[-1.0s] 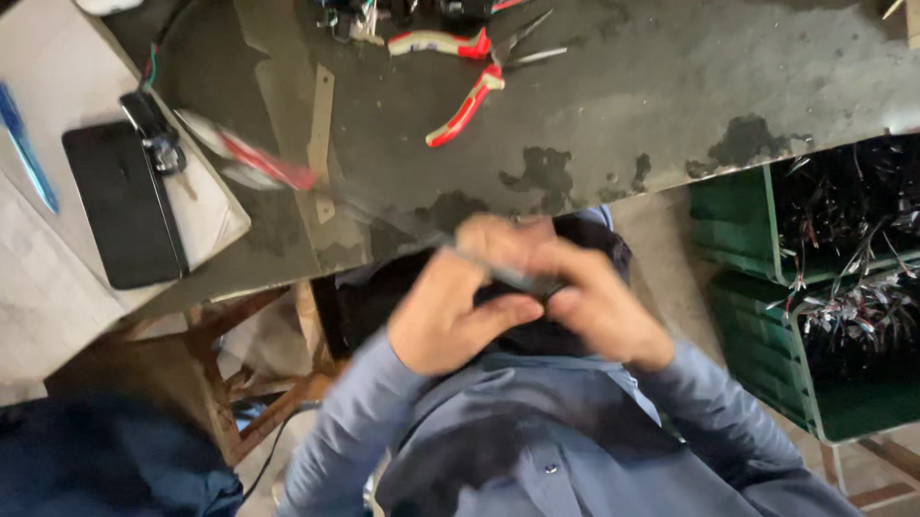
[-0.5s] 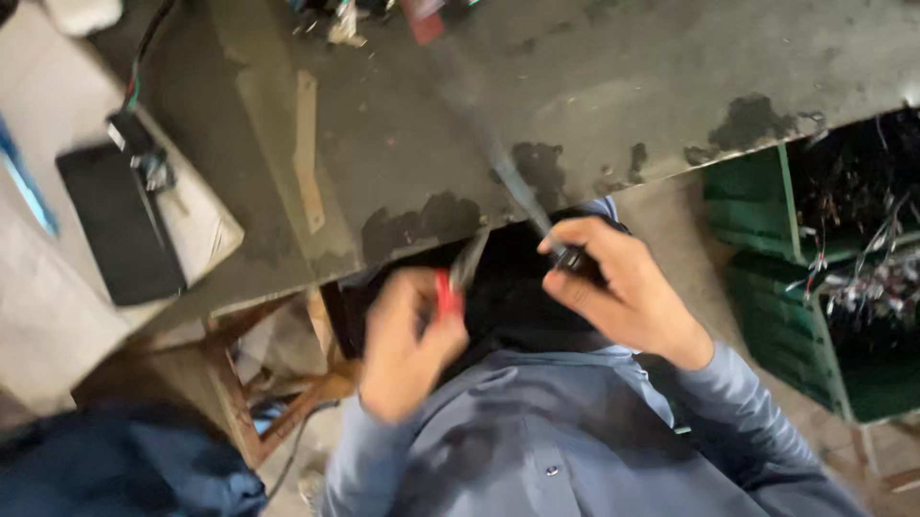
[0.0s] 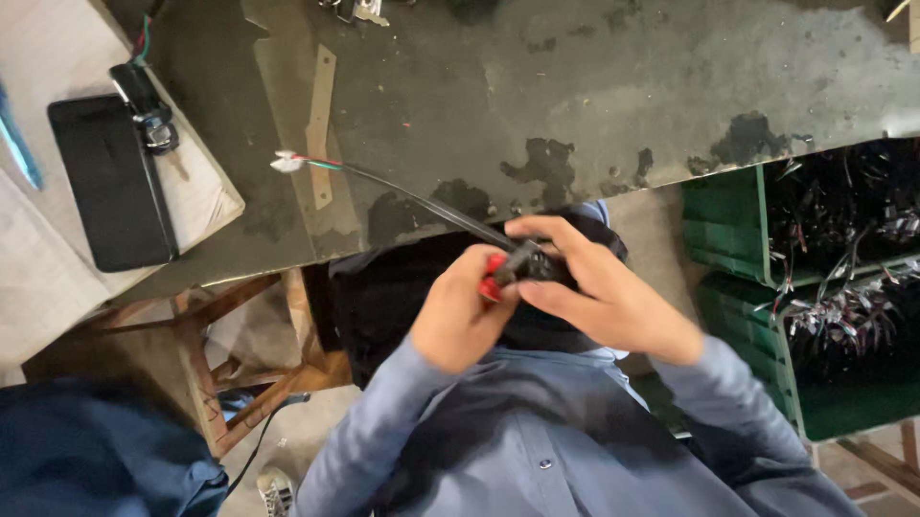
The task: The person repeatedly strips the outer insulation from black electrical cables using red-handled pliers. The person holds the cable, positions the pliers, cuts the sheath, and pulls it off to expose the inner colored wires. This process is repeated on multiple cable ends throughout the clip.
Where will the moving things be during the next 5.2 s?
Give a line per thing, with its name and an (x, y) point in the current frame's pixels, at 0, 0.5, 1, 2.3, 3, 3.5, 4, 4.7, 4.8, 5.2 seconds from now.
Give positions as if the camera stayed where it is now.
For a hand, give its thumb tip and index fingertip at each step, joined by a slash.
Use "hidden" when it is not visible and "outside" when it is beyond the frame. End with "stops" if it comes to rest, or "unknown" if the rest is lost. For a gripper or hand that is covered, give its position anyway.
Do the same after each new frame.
red-handled needle-nose pliers: (502, 271) (477, 278) (485, 279) (443, 117) (447, 147) stops
black cable with switch and white connectors: (424, 203) (416, 176) (420, 180) outside (729, 20) stops
black cable with switch and white connectors: hidden hidden hidden hidden (550, 248) (346, 237) (350, 182) (371, 201) (367, 219) (388, 235)
left hand: (510, 294)/(506, 267) (484, 294)/(467, 283) (507, 287)/(489, 271) (449, 146)/(428, 87) (520, 280)/(509, 255) (386, 280)/(429, 283) (492, 270)/(470, 226) (506, 274)/(513, 246) (494, 275)/(503, 250) (524, 298)/(516, 259)
right hand: (529, 289)/(514, 232) (516, 255)/(508, 226) (499, 265)/(507, 235) (593, 37)/(585, 28) (593, 183)/(591, 180) (486, 338)/(475, 292) (499, 291)/(490, 260) (512, 276)/(513, 249) (507, 275)/(514, 252) (533, 289)/(520, 291)

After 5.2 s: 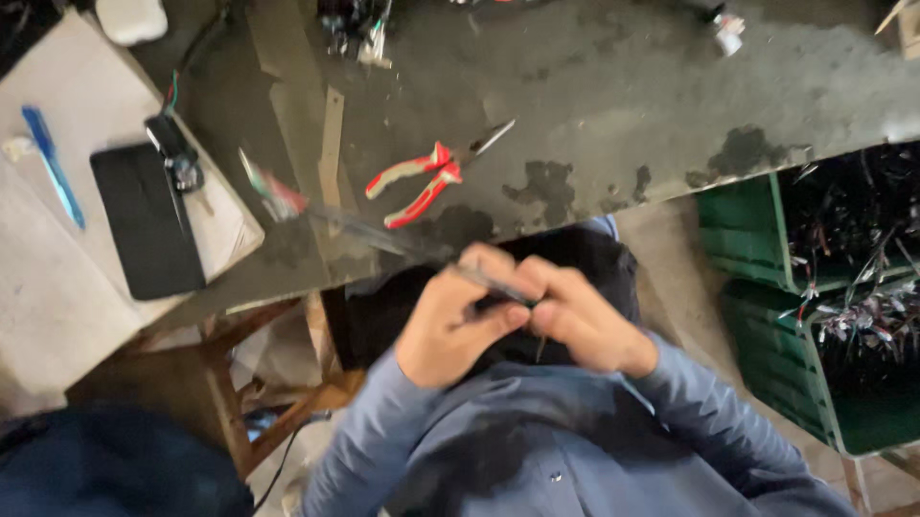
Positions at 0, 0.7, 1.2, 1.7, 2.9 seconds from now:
red-handled needle-nose pliers: (444, 165) (517, 281) (486, 276) (489, 287) (434, 195)
black cable with switch and white connectors: (395, 244) (442, 217) (432, 182) (437, 186) hidden
left hand: (527, 306)/(520, 268) (532, 295)/(530, 268) (491, 293)/(475, 280) (507, 305)/(490, 283) (444, 226)/(408, 176)
right hand: (537, 297)/(525, 299) (546, 298)/(526, 253) (518, 268)/(515, 235) (523, 267)/(529, 233) (706, 64)/outside

